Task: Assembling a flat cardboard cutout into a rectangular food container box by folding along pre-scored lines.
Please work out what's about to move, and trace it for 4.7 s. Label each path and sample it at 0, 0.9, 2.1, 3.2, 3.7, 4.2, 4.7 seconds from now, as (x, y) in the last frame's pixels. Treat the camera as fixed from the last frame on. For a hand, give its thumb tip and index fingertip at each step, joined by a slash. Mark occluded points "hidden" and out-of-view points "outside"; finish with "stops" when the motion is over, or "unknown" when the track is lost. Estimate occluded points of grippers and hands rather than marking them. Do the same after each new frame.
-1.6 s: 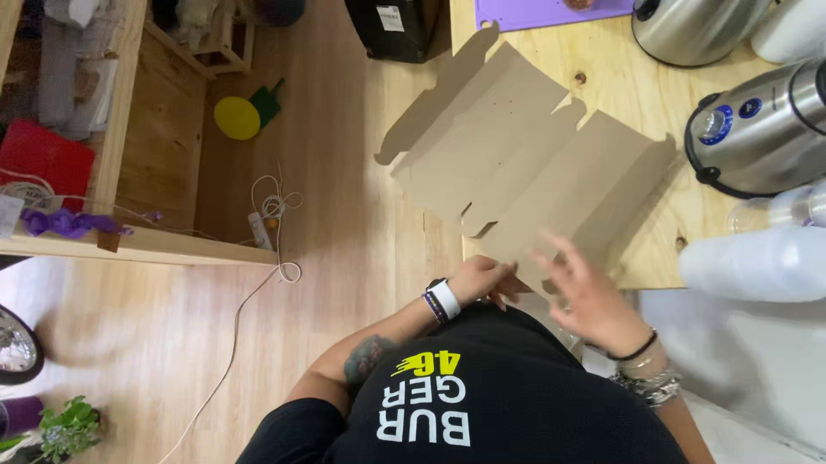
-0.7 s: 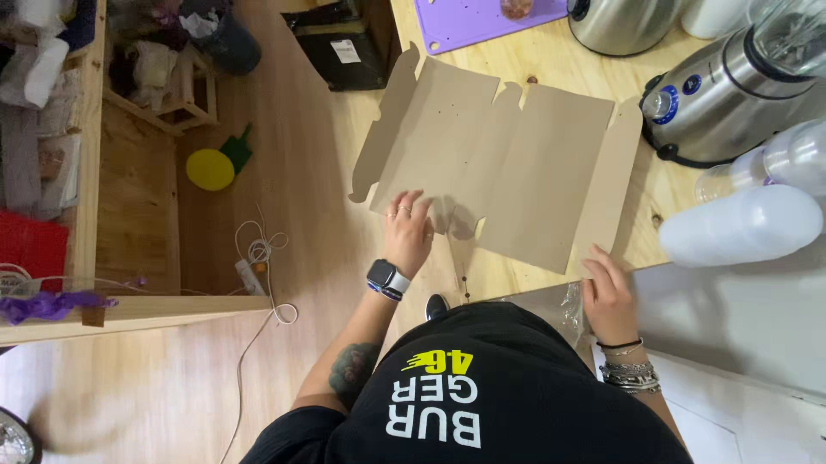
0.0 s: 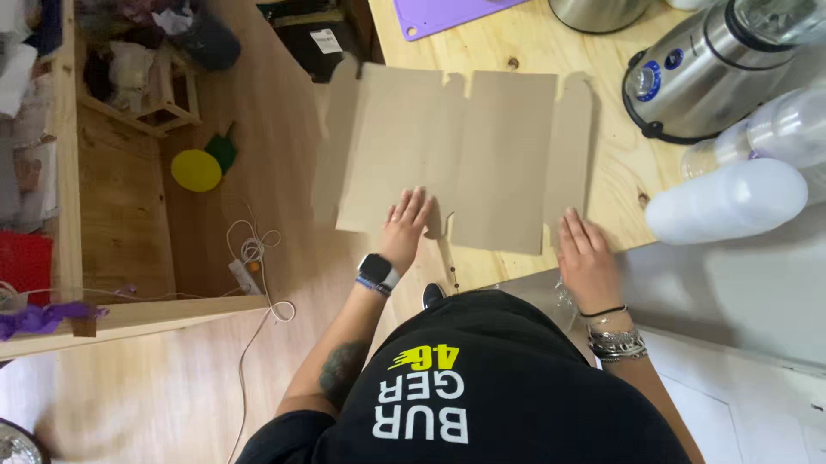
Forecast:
left hand: (419, 229)/(435, 200) (547, 265)/(547, 225) (482, 253)/(488, 225) (475, 216)/(476, 210) (490, 213)/(503, 191) (487, 239)/(494, 213) (468, 234)/(466, 211)
right hand: (555, 249)/(561, 222) (557, 209)/(571, 197) (566, 251)/(570, 240) (523, 227)/(536, 212) (523, 202)/(537, 195) (518, 227)/(516, 211) (535, 230)/(536, 217)

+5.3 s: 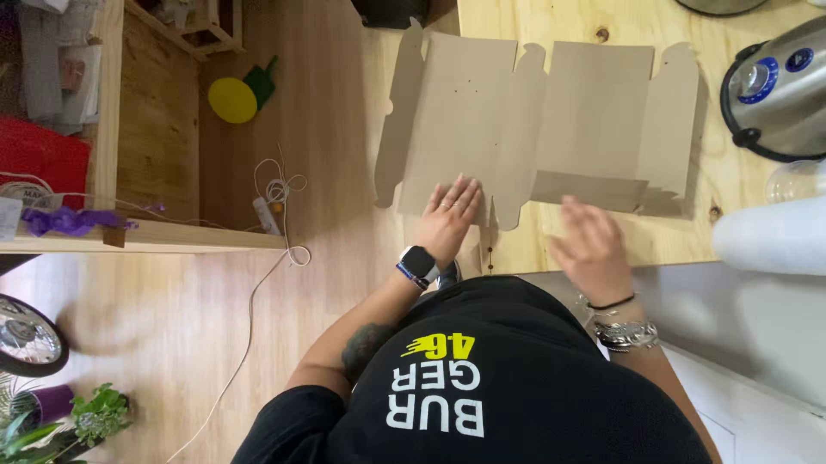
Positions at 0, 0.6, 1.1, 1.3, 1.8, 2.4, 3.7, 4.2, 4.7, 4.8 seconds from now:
brown cardboard box cutout: (532, 126) (535, 132) (537, 132) (537, 129) (536, 133) (538, 139) (611, 120) (608, 104) (608, 97) (605, 96)
left hand: (460, 218)/(481, 192) (475, 236)/(492, 207) (511, 243)/(505, 206) (506, 241)/(501, 203) (494, 247)/(496, 204) (432, 249)/(427, 179) (484, 221)/(493, 185) (503, 216)/(501, 191) (508, 187)/(506, 155) (506, 187)/(507, 159)
right hand: (552, 235)/(560, 209) (531, 212)/(523, 183) (518, 192)/(529, 152) (525, 203)/(532, 146) (499, 204)/(531, 136) (625, 239)/(634, 237) (558, 229)/(560, 205) (574, 203)/(576, 169) (546, 186)/(558, 155) (528, 195)/(532, 178)

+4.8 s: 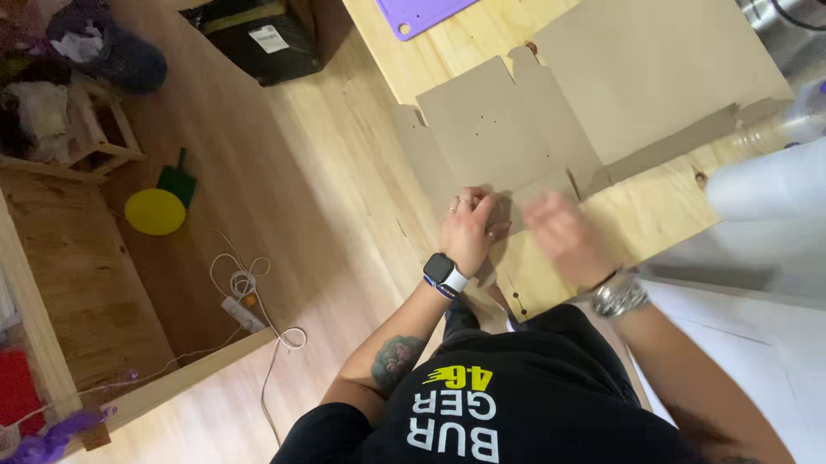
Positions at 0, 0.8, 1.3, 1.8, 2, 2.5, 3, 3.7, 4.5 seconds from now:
brown cardboard box cutout: (574, 116) (582, 120) (587, 120) (613, 116) (608, 117) (612, 121) (617, 113) stops
left hand: (505, 226)/(495, 201) (498, 218)/(500, 207) (446, 260)/(460, 235) (495, 260)/(491, 239) (502, 255)/(496, 236) (498, 246)/(495, 242) (496, 243)/(496, 225) (485, 243)/(495, 224) (480, 236)/(472, 210)
right hand: (528, 225)/(527, 209) (496, 278)/(497, 252) (540, 245)/(528, 226) (532, 261)/(522, 250) (533, 275)/(535, 268) (532, 280)/(516, 262) (523, 279)/(511, 239) (526, 273)/(514, 239) (559, 254)/(553, 244)

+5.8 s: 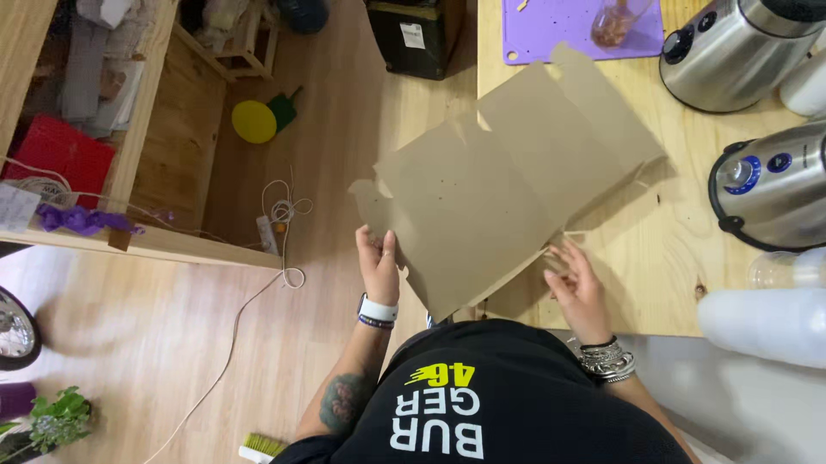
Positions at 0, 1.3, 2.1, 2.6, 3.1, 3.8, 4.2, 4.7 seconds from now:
brown cardboard box cutout: (501, 180) (552, 197) (520, 233) (519, 205) stops
left hand: (386, 236)/(375, 228) (438, 216)/(435, 213) (432, 275)/(435, 283) (547, 310)/(572, 263) (568, 302)/(580, 272) (569, 302)/(578, 273) (566, 301)/(578, 273) (560, 310)/(572, 267)
right hand: (546, 269)/(565, 237) (602, 349)/(606, 286) (630, 320)/(621, 289) (629, 311)/(627, 289) (623, 266)/(654, 258) (611, 296)/(612, 278) (640, 302)/(642, 284) (605, 300)/(609, 280)

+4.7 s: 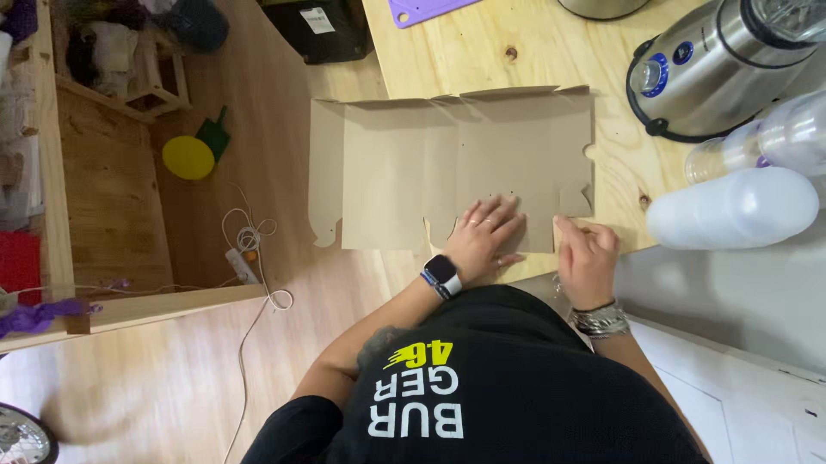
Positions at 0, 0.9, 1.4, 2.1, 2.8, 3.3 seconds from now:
left hand: (521, 263)/(520, 218) (496, 237)/(488, 224) (499, 203)/(480, 180) (502, 204)/(481, 180) (499, 202)/(481, 180) (491, 204)/(481, 182)
right hand: (560, 240)/(559, 219) (540, 225)/(549, 220) (540, 224)/(543, 216) (502, 234)/(492, 223) (504, 236)/(492, 226) (558, 232)/(562, 224)

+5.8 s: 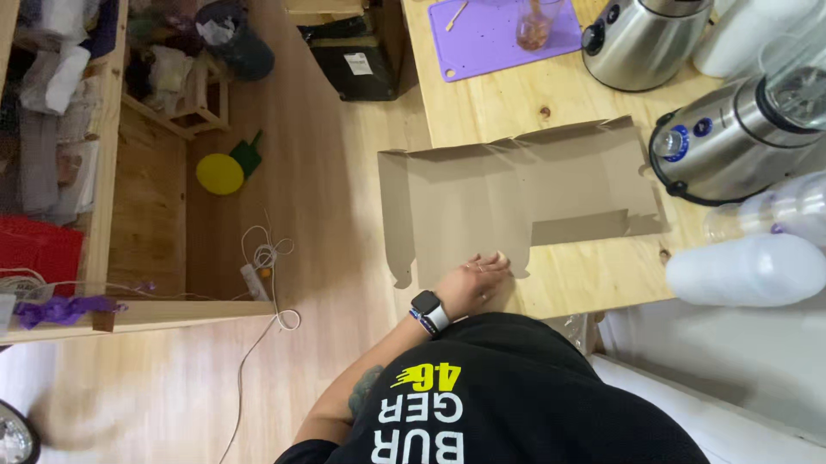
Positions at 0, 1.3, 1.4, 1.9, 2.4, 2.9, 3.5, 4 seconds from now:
left hand: (496, 291)/(507, 275) (510, 285)/(502, 247) (511, 287)/(501, 246) (502, 284)/(500, 250) (500, 270)/(498, 249) (500, 252)/(492, 229) (506, 241)/(497, 218) (504, 241)/(495, 221)

